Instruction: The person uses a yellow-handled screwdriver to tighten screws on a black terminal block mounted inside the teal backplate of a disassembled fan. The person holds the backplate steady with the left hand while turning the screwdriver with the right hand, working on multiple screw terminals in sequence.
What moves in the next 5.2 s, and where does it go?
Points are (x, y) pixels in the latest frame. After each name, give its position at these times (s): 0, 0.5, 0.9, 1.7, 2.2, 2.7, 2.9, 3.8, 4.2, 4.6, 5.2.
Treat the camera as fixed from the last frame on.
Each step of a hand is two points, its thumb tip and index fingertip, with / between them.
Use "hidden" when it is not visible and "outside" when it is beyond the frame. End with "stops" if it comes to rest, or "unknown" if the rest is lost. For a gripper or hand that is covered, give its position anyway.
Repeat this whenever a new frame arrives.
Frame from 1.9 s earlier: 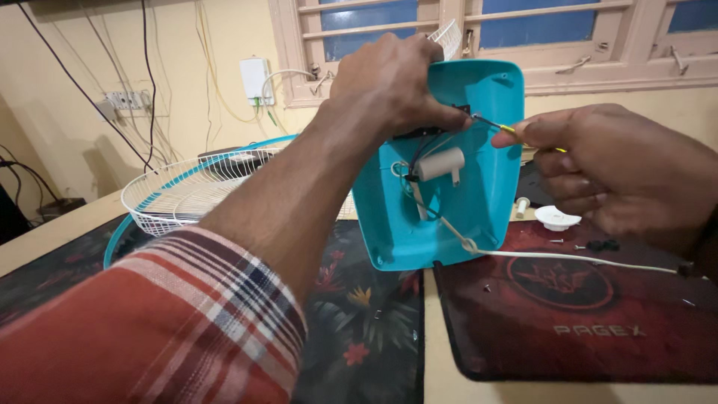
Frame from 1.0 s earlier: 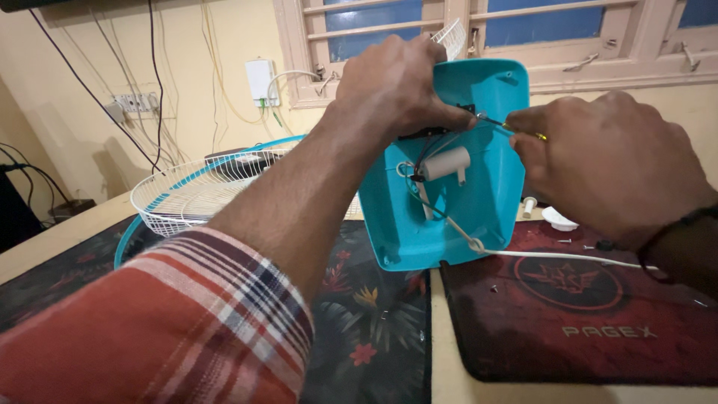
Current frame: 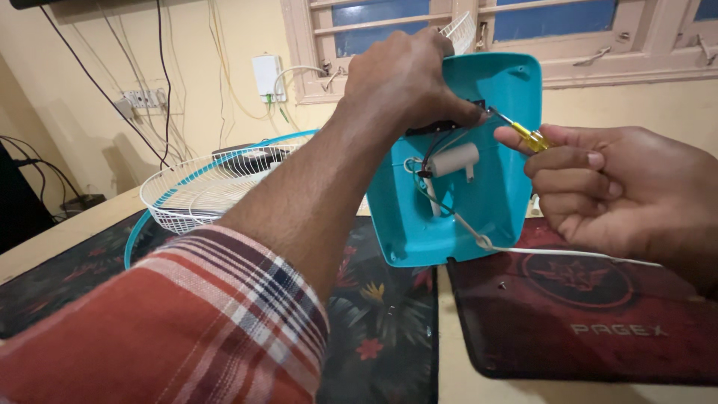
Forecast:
yellow-handled screwdriver: (532, 138) (532, 142) (533, 143) (535, 130) (525, 121) (527, 122) (530, 124) (531, 139) stops
right hand: (553, 133)/(508, 141) (557, 142)/(515, 151) (557, 140)/(513, 150) (552, 125)/(518, 150) (538, 123)/(522, 139) (537, 138)/(536, 127) (539, 139)/(533, 137) (547, 127)/(508, 145) (551, 132)/(511, 156) (556, 130)/(511, 152) (549, 131)/(506, 152)

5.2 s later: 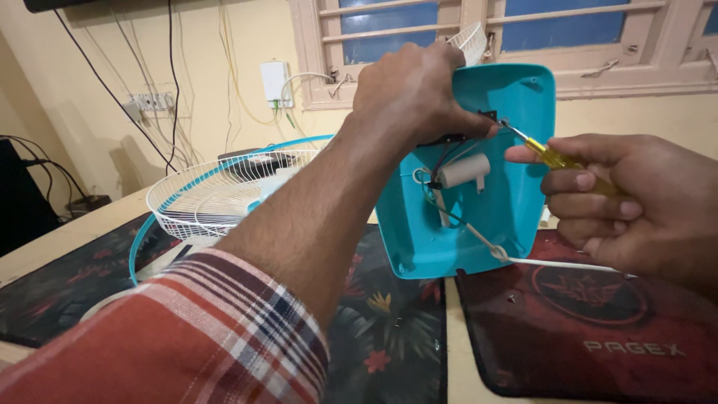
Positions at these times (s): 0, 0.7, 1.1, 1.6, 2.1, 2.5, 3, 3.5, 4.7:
yellow-handled screwdriver: (550, 157) (536, 139) (536, 132) (548, 132) (549, 148) (545, 147) (541, 150) (545, 145) (552, 149)
left hand: (495, 141)/(455, 61) (484, 147)/(457, 63) (478, 147)/(454, 70) (480, 147)/(453, 72) (481, 147)/(450, 71) (479, 147)/(449, 74) (479, 149)/(449, 75) (482, 148)/(456, 65) (488, 138)/(452, 62)
right hand: (566, 145)/(520, 165) (555, 135)/(519, 159) (542, 139)/(541, 137) (563, 153)/(561, 135) (579, 149)/(526, 154) (573, 146)/(525, 155) (570, 147)/(521, 156) (570, 137)/(530, 151) (534, 160)/(531, 135)

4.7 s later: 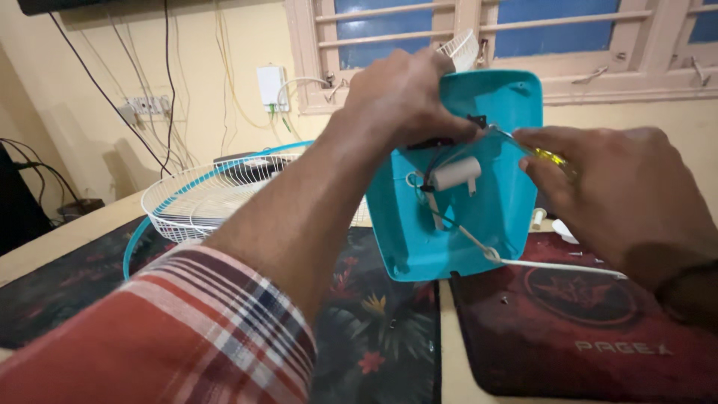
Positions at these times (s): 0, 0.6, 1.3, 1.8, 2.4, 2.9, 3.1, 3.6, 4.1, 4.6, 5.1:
yellow-handled screwdriver: (541, 153) (536, 150) (537, 171) (542, 167) (538, 165) (531, 157) (528, 156) (523, 141) (534, 145) (535, 157) (530, 161)
right hand: (523, 164)/(520, 139) (540, 172)/(534, 156) (542, 154)/(512, 173) (550, 154)/(511, 174) (545, 148)/(509, 171) (540, 145)/(506, 162) (532, 143)/(496, 164) (533, 134)/(512, 159) (537, 162)/(540, 144) (551, 160)/(512, 156) (540, 148)/(509, 139)

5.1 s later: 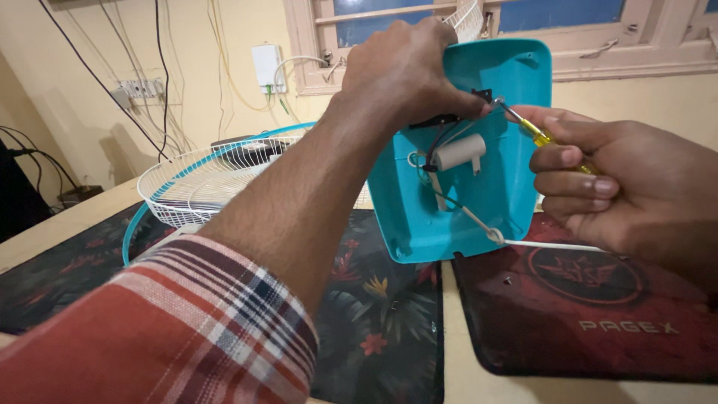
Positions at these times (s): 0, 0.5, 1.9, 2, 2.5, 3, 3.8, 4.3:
yellow-handled screwdriver: (540, 136) (533, 138) (533, 135) (533, 135) (535, 126) (527, 107) (564, 140) (546, 141)
right hand: (550, 122)/(517, 113) (549, 129)/(524, 124) (544, 125)/(512, 132) (548, 123)/(519, 141) (554, 119)/(527, 143) (532, 113)/(535, 119) (568, 124)/(528, 142) (565, 129)/(521, 147)

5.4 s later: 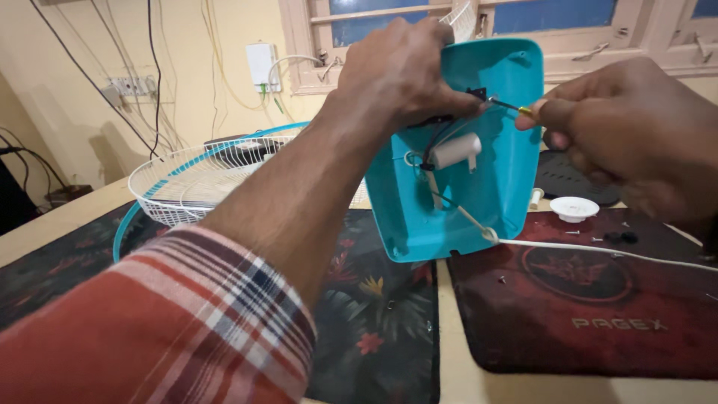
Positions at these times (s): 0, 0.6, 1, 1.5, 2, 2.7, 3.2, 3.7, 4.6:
yellow-handled screwdriver: (525, 111) (518, 113) (541, 139) (528, 130) (526, 129) (525, 118) (516, 114) (527, 132) (527, 134)
left hand: (477, 118)/(441, 42) (475, 118)/(440, 32) (468, 131)/(434, 57) (460, 133)/(431, 39) (459, 134)/(435, 42) (462, 131)/(434, 45) (464, 124)/(432, 42) (473, 119)/(429, 47) (478, 112)/(427, 48)
right hand: (540, 111)/(524, 129) (527, 132)/(527, 112) (558, 126)/(516, 148) (551, 130)/(511, 136) (543, 126)/(507, 135) (537, 113)/(512, 138) (525, 125)/(523, 125) (538, 127)/(517, 147) (546, 122)/(508, 142)

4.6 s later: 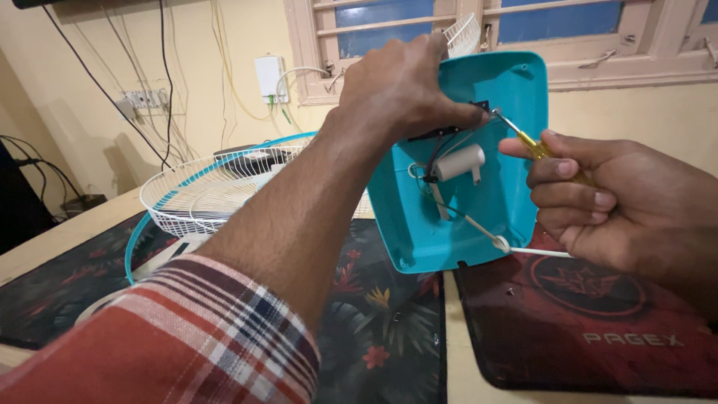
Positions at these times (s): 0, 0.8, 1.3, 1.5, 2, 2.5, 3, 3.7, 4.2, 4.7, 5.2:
yellow-handled screwdriver: (535, 147) (539, 140) (531, 127) (526, 121) (527, 120) (544, 141) (535, 147) (539, 150) (539, 149) (538, 133) (535, 120)
right hand: (555, 135)/(516, 154) (550, 125)/(514, 150) (539, 121)/(523, 148) (543, 123)/(542, 130) (534, 125)/(542, 127) (561, 127)/(520, 148) (545, 133)/(509, 152) (545, 134)/(506, 154) (545, 133)/(507, 155) (542, 128)/(511, 152) (532, 139)/(538, 122)

